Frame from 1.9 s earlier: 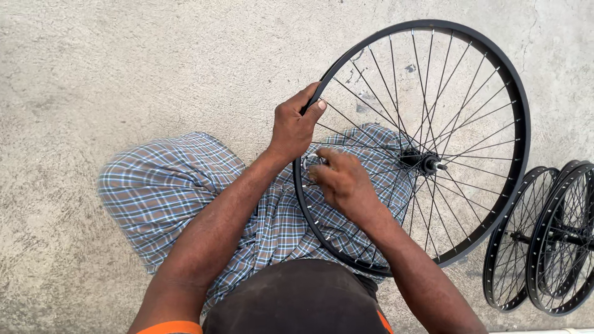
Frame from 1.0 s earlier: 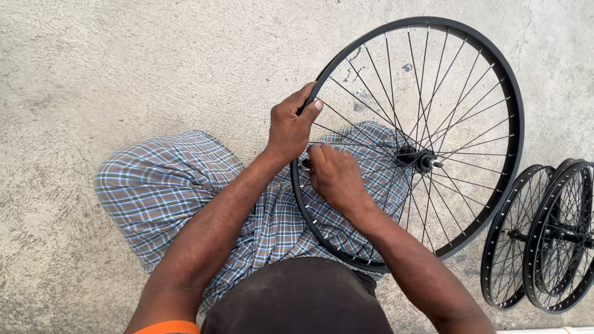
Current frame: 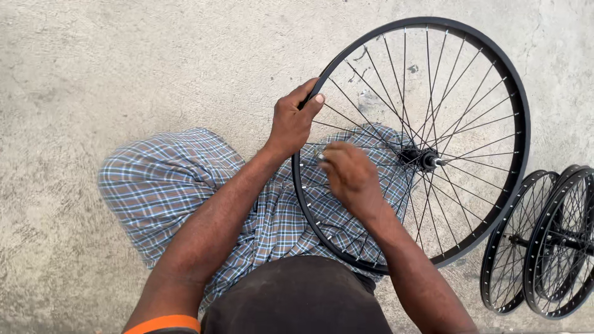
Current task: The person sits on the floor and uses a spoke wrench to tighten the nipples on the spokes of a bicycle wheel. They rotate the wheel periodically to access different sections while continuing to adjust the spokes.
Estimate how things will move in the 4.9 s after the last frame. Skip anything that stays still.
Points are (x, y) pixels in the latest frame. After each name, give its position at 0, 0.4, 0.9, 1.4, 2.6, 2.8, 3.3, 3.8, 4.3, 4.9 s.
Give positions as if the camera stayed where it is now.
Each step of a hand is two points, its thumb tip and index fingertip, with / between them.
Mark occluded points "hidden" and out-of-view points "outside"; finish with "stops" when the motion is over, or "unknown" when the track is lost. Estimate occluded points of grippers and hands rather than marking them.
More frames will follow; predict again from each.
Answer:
black spoked bicycle wheel: (420, 158) (422, 162) (422, 164) (425, 165) (424, 167) (428, 168) (425, 163) (423, 166) stops
small round metal spoke wrench: (322, 157) (309, 171) (307, 175) (308, 173) (309, 172) (312, 172) (321, 163) (314, 173) (308, 175) (309, 178)
left hand: (321, 96)/(319, 78) (327, 102)/(323, 82) (324, 107)/(321, 85) (326, 108)/(322, 85) (326, 109)/(322, 87) (328, 110)/(325, 87) (333, 99)/(329, 73) (326, 111)/(319, 83) stops
right hand: (323, 161)/(326, 155) (312, 167)/(309, 163) (308, 187)/(310, 169) (312, 180)/(312, 166) (307, 183)/(313, 174) (315, 184)/(320, 172) (317, 175)/(322, 158) (318, 175)/(315, 168) (311, 179)/(313, 169) (308, 187)/(311, 171)

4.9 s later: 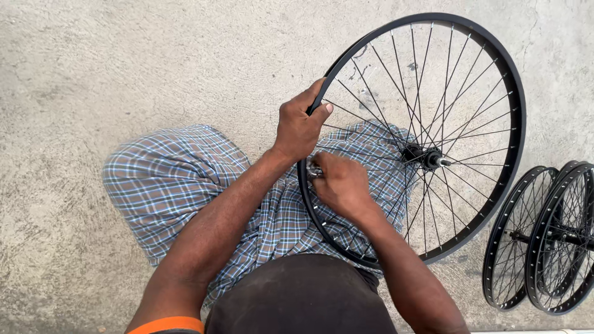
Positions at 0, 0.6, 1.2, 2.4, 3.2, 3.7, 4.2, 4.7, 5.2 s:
small round metal spoke wrench: (315, 170) (314, 170) (316, 170) (316, 179) (314, 180) (314, 183) (316, 178) (320, 176) (319, 175)
right hand: (314, 179)/(317, 164) (314, 181)/(318, 164) (314, 173)/(317, 168) (318, 192)/(320, 177) (322, 188)/(317, 185) (318, 183)/(323, 177) (315, 184)/(321, 186) (320, 179)/(320, 170) (319, 183)/(318, 170)

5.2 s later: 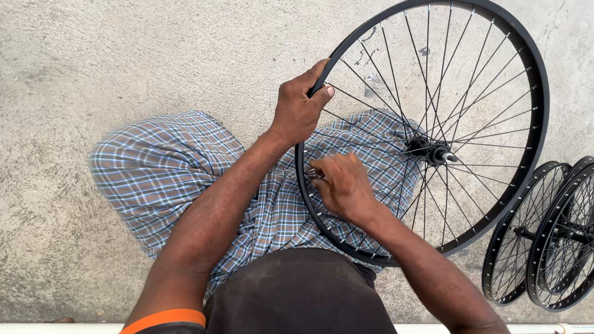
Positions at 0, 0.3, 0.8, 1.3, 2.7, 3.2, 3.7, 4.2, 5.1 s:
small round metal spoke wrench: (316, 173) (315, 173) (316, 153) (311, 154) (316, 153) (307, 156) (314, 158) (311, 157) (334, 140)
right hand: (315, 181)/(314, 168) (319, 175)/(319, 167) (321, 154)/(318, 147) (314, 160)/(317, 149) (309, 168)/(312, 152) (317, 162)/(314, 152) (311, 162)/(317, 149) (310, 164)/(306, 143) (330, 152)/(338, 144)

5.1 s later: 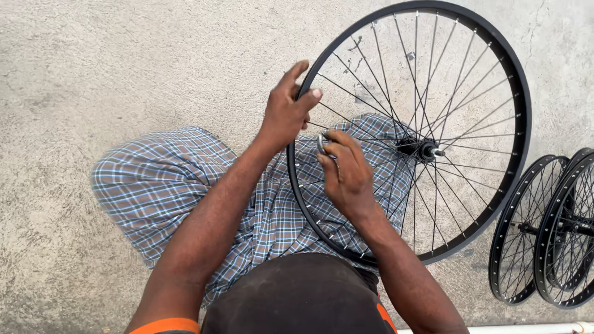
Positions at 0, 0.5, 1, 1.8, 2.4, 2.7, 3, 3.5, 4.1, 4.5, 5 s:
small round metal spoke wrench: (322, 144) (310, 174) (308, 174) (305, 173) (308, 177) (307, 172) (303, 170) (307, 139) (301, 175) stops
left hand: (316, 96)/(305, 72) (313, 101)/(308, 88) (315, 99)/(307, 71) (316, 92)/(311, 71) (320, 97)/(316, 73) (316, 92)/(312, 68) (318, 86)/(312, 63) (315, 87)/(312, 64) (316, 94)/(306, 68) stops
right hand: (319, 155)/(326, 147) (312, 174)/(306, 166) (304, 186)/(312, 169) (308, 188)/(306, 176) (318, 179)/(309, 168) (305, 175)/(307, 165) (299, 180)/(299, 157) (314, 136)/(314, 129) (301, 176)/(302, 171) (302, 183)/(304, 166) (307, 176)/(311, 170)

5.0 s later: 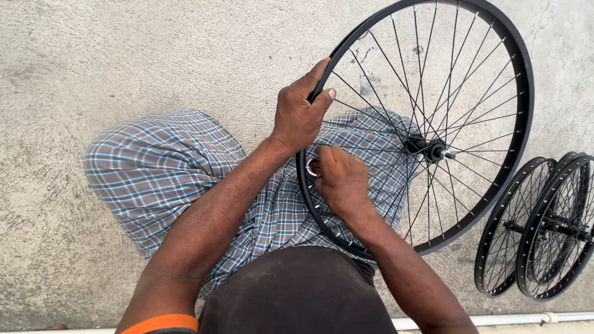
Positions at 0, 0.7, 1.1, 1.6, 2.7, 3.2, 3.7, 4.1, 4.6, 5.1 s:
black spoked bicycle wheel: (427, 148) (428, 144) (429, 146) (431, 142) (437, 145) (440, 147) (441, 141) (441, 140) (441, 145) (438, 145)
small round metal spoke wrench: (313, 168) (316, 160) (317, 133) (337, 131) (317, 151) (318, 153) (318, 135) (343, 149) (326, 159) (314, 144)
left hand: (330, 91)/(324, 59) (333, 88)/(326, 55) (326, 81)/(322, 61) (326, 74)/(325, 53) (330, 84)/(329, 62) (332, 84)/(330, 63) (330, 71)/(331, 55) (333, 72)/(333, 56) (338, 83)/(334, 58) (335, 74)/(330, 55)
right hand: (316, 168)/(321, 163) (323, 159)/(321, 146) (311, 144)/(321, 128) (333, 137)/(334, 132) (321, 164)/(324, 150) (318, 158)/(314, 147) (322, 137)/(330, 136) (350, 156)/(347, 150) (331, 165)/(326, 157) (319, 143)/(321, 138)

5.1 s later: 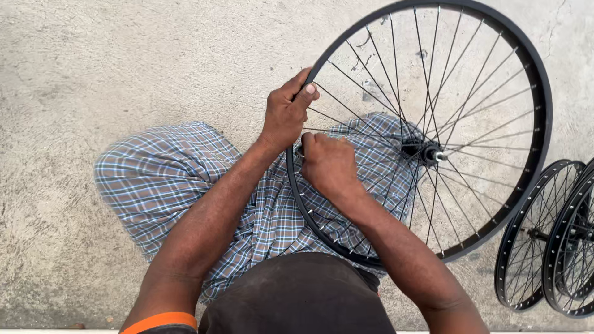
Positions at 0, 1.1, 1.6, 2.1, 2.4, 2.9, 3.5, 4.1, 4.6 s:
small round metal spoke wrench: (302, 151) (316, 156) (303, 161) (303, 161) (301, 159) (306, 157) (309, 158) (307, 163) (312, 174)
left hand: (315, 83)/(313, 65) (317, 86)/(313, 66) (317, 97)/(311, 72) (320, 97)/(313, 72) (316, 96)/(310, 70) (319, 96)/(315, 72) (316, 91)/(316, 76) (323, 100)/(319, 73) (315, 101)/(309, 73)
right hand: (306, 150)/(308, 145) (317, 163)/(316, 154) (306, 167)/(300, 157) (309, 166)/(310, 158) (302, 172)/(308, 164) (302, 174)/(307, 150) (309, 169)/(313, 150) (309, 173)/(310, 162) (317, 176)/(313, 167)

